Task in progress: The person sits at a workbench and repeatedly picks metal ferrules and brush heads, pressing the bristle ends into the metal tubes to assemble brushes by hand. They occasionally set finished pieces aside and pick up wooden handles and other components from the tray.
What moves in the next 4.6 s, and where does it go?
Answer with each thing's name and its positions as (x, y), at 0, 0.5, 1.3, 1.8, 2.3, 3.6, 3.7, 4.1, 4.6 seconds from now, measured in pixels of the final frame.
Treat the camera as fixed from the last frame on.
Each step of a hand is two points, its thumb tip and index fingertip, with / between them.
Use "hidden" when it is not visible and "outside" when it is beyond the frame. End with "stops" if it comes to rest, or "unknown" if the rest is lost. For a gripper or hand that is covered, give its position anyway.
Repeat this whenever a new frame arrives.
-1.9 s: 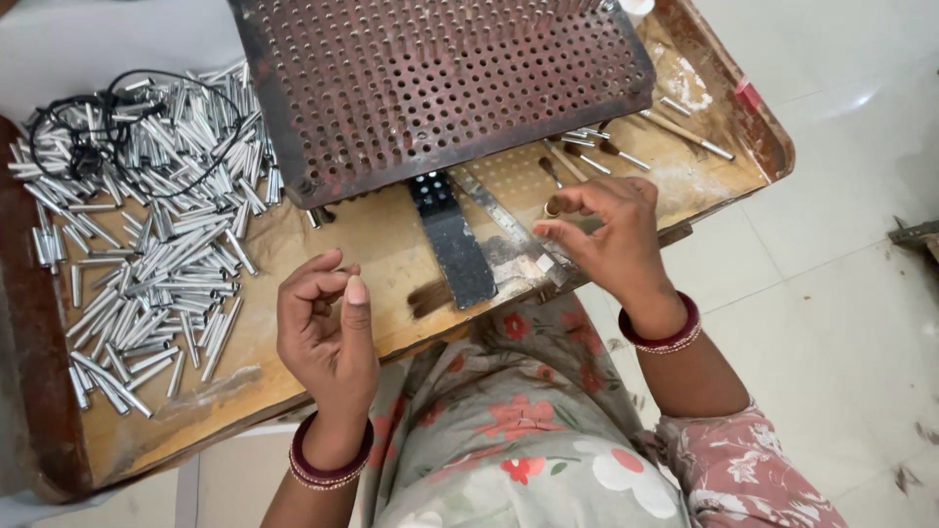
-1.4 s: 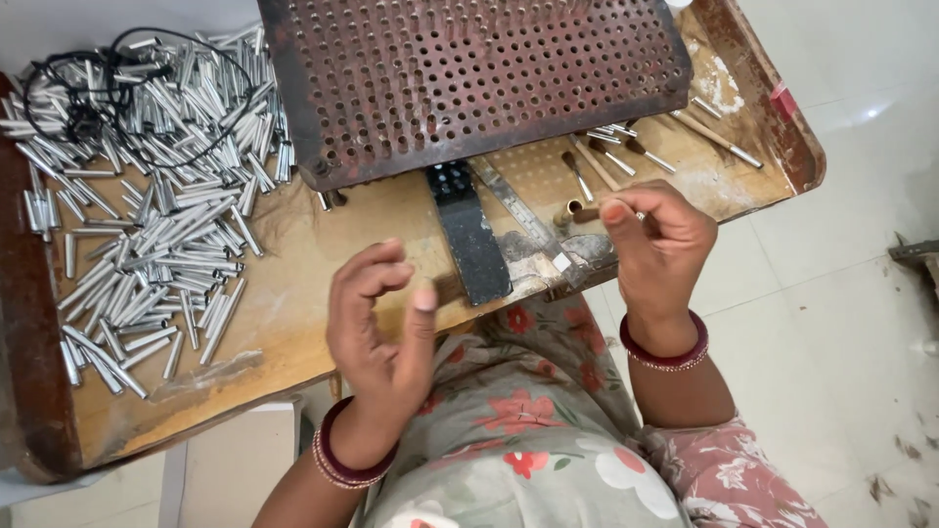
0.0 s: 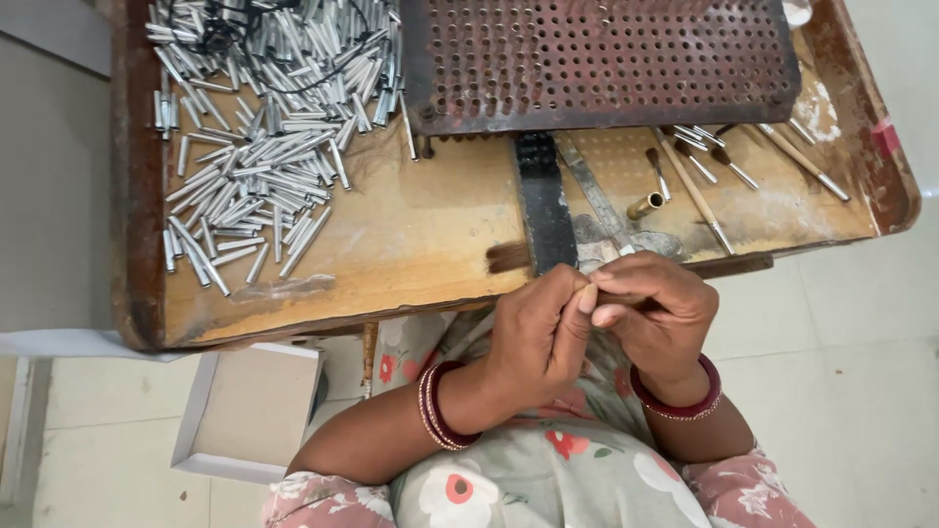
small brown bristle tuft: (607, 296) (619, 292) (637, 284) (632, 296) (631, 305) (615, 298) (605, 292) (562, 264) (508, 229)
silver metal ferrule: hidden hidden (590, 279) (608, 294) (611, 303) (591, 288) (558, 261) (508, 237) (531, 244)
wooden handle with metal tip: (694, 192) (694, 192) (694, 192) (694, 192) (694, 192) (694, 192) (713, 180) (703, 250) (610, 290)
left hand: (590, 290)/(588, 301) (446, 191)/(442, 172) (585, 283)/(593, 262) (590, 296)/(593, 281) (594, 300)/(597, 287) (593, 300)/(596, 283) (565, 274)/(565, 259) (509, 248)/(512, 238) (536, 254)/(536, 251)
right hand: (595, 313)/(603, 276) (665, 294)/(669, 276) (666, 284)/(663, 272) (655, 295)/(643, 288) (625, 303)/(640, 296) (622, 310)/(627, 292) (702, 202)/(713, 200) (727, 268)/(736, 265) (641, 308)/(650, 299)

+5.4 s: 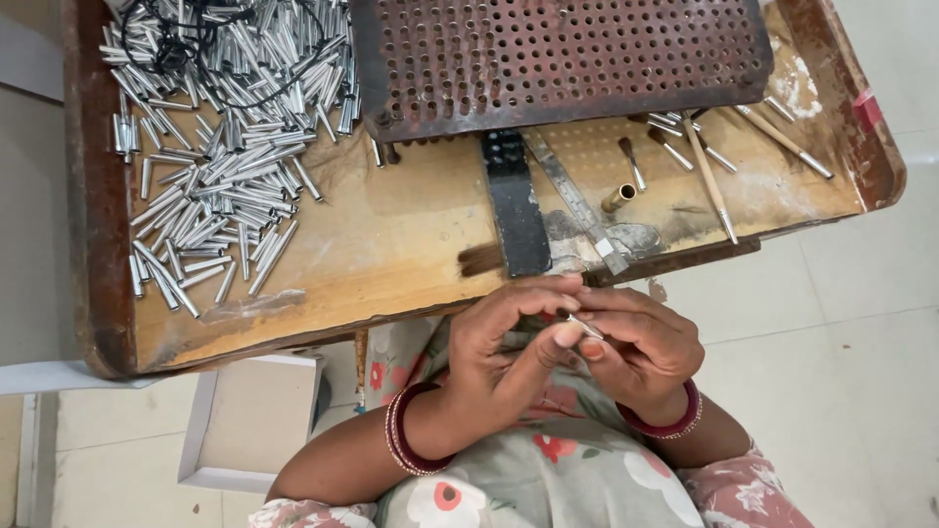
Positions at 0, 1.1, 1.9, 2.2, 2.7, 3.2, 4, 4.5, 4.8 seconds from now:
small brown bristle tuft: hidden hidden (640, 270) (615, 281) (655, 235) (641, 177) stops
silver metal ferrule: (585, 327) (574, 330) (645, 293) (626, 298) (669, 252) (664, 229) (656, 196) stops
small flat clump of brown bristles: (480, 260) (480, 260) (480, 260) (480, 260) (480, 260) (495, 234) (481, 172) (451, 181) (451, 181)
left hand: (568, 325)/(567, 305) (541, 301)/(548, 303) (594, 343)/(589, 311) (591, 362)/(575, 335) (574, 339)/(571, 316) (479, 232)/(477, 226) (485, 181)/(465, 193) (288, 156)/(261, 149) (291, 252)/(280, 246)
right hand: (583, 342)/(590, 316) (571, 345)/(580, 327) (646, 302)/(656, 294) (637, 307)/(635, 292) (680, 257)/(686, 248) (683, 172)/(684, 169) (674, 206)/(686, 190) (661, 216)/(672, 207) (670, 210)/(685, 197)

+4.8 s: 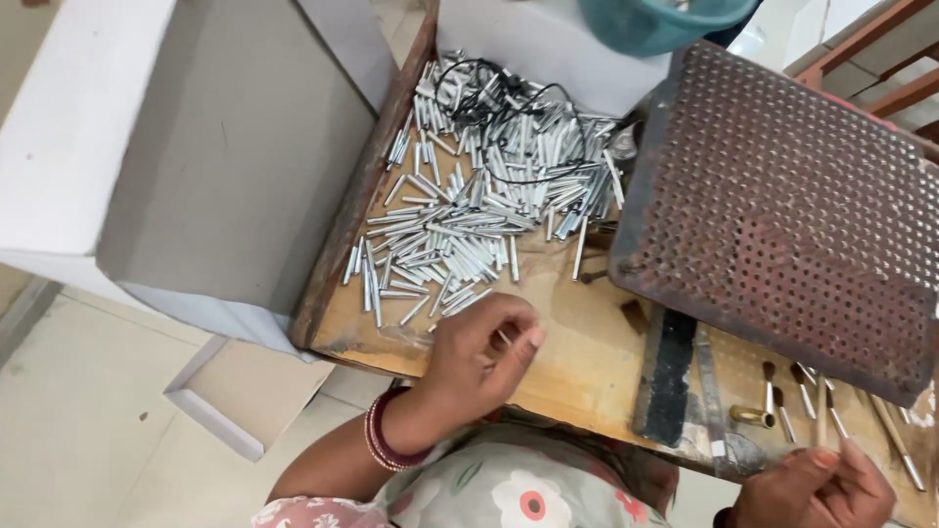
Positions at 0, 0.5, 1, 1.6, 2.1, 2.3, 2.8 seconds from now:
thick bundle of brown bristles: hidden (654, 149) (654, 149) (659, 98) (664, 92) (666, 90) (718, 113)
shiny silvery wrapper: hidden (650, 150) (650, 150) hidden hidden hidden (750, 125)
left hand: (535, 325)/(529, 314) (596, 456)/(572, 419) (565, 374)/(570, 344) (691, 118)/(686, 81) (667, 106)/(685, 78) (680, 117)/(678, 64) (743, 158)/(729, 99)
right hand: (824, 461)/(840, 457) (897, 510)/(885, 497) (901, 494)/(929, 499) (831, 471)/(857, 464) (824, 480)/(850, 475) (831, 481)/(859, 476) (838, 460)/(871, 454)

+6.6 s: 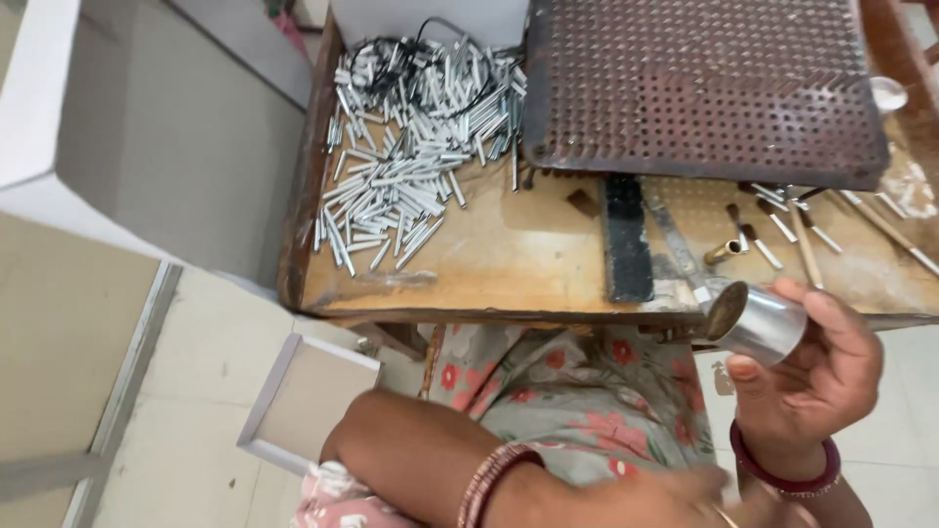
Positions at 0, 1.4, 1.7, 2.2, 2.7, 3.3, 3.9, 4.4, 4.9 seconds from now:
thick bundle of brown bristles: (754, 323) (594, 332) (586, 347) (604, 327) (588, 322) (579, 337) (586, 340) (593, 340) (495, 306)
shiny silvery wrapper: (764, 326) (587, 351) hidden hidden hidden (566, 351) (579, 345) (590, 339) (628, 313)
left hand: outside/(768, 510) (615, 375)/(621, 269) (602, 381)/(626, 255) (606, 327)/(600, 232) (609, 336)/(598, 237) (596, 368)/(607, 254) (588, 347)/(606, 262) (598, 336)/(601, 279) (532, 307)/(473, 234)
right hand: (748, 361)/(829, 305) (613, 361)/(613, 324) (620, 369)/(594, 349) (599, 351)/(600, 329) (604, 365)/(585, 331) (601, 371)/(604, 362) (588, 367)/(581, 337) (605, 362)/(601, 357) (650, 348)/(656, 343)

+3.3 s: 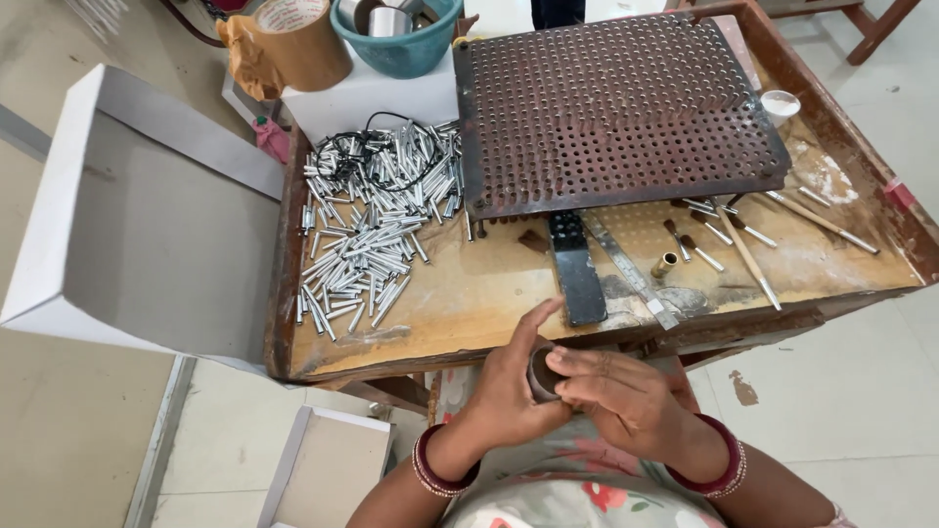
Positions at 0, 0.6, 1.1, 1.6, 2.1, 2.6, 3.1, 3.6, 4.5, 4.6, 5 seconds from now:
thick bundle of brown bristles: (546, 373) (552, 374) (559, 372) (468, 356) (422, 338) (504, 300) (535, 298) (564, 298) (555, 310) (555, 311) (659, 238)
shiny silvery wrapper: (537, 387) (547, 379) (556, 372) (580, 342) (548, 315) hidden hidden hidden hidden hidden hidden
left hand: (568, 398)/(554, 294) (560, 382)/(552, 301) (567, 370)/(550, 316) (503, 353)/(437, 297) (457, 330)/(389, 281) (522, 312)/(502, 236) (550, 322)/(574, 253) (559, 331)/(558, 223) (550, 331)/(544, 287) (550, 331)/(545, 289) (557, 345)/(540, 267)
right hand: (572, 400)/(570, 390) (560, 399)/(547, 371) (574, 392)/(566, 386) (605, 369)/(608, 363) (536, 322)/(548, 297) (577, 309)/(587, 275) (616, 293)/(630, 275) (575, 339)/(571, 264) (563, 331)/(544, 288) (561, 330)/(545, 288) (645, 251)/(650, 222)

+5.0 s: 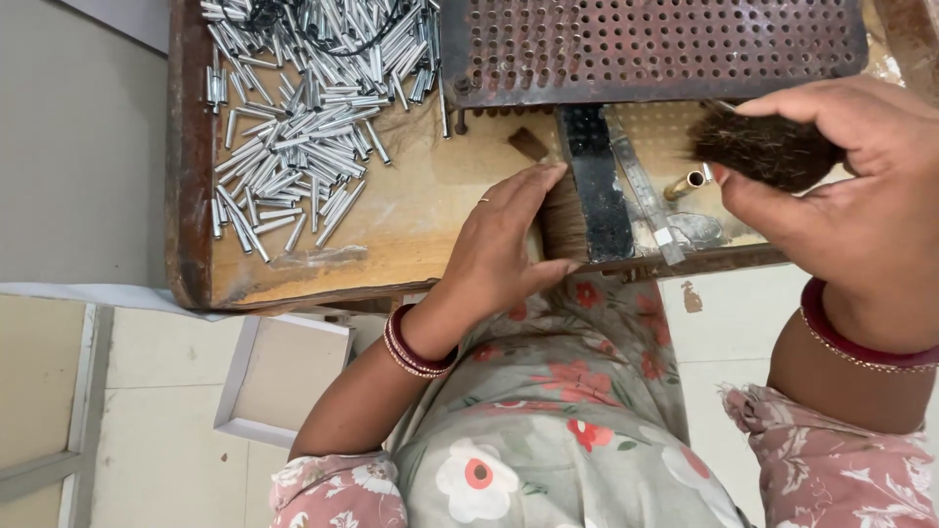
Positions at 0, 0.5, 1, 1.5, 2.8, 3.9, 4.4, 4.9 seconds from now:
thick bundle of brown bristles: (766, 150) (570, 188) (552, 180) stops
left hand: (569, 267)/(562, 166) (537, 202)/(495, 135) (522, 160)/(519, 114) (664, 301)/(618, 170) (475, 228)/(488, 157) (479, 247)/(519, 167) (492, 235)/(451, 190) (548, 280)/(544, 250)
right hand: (730, 164)/(754, 120) (582, 194)/(580, 133) (607, 182)/(602, 128) (631, 226)/(629, 210) (571, 272)/(595, 211) (620, 244)/(626, 215) (558, 270)/(562, 261) (564, 261)/(577, 264)

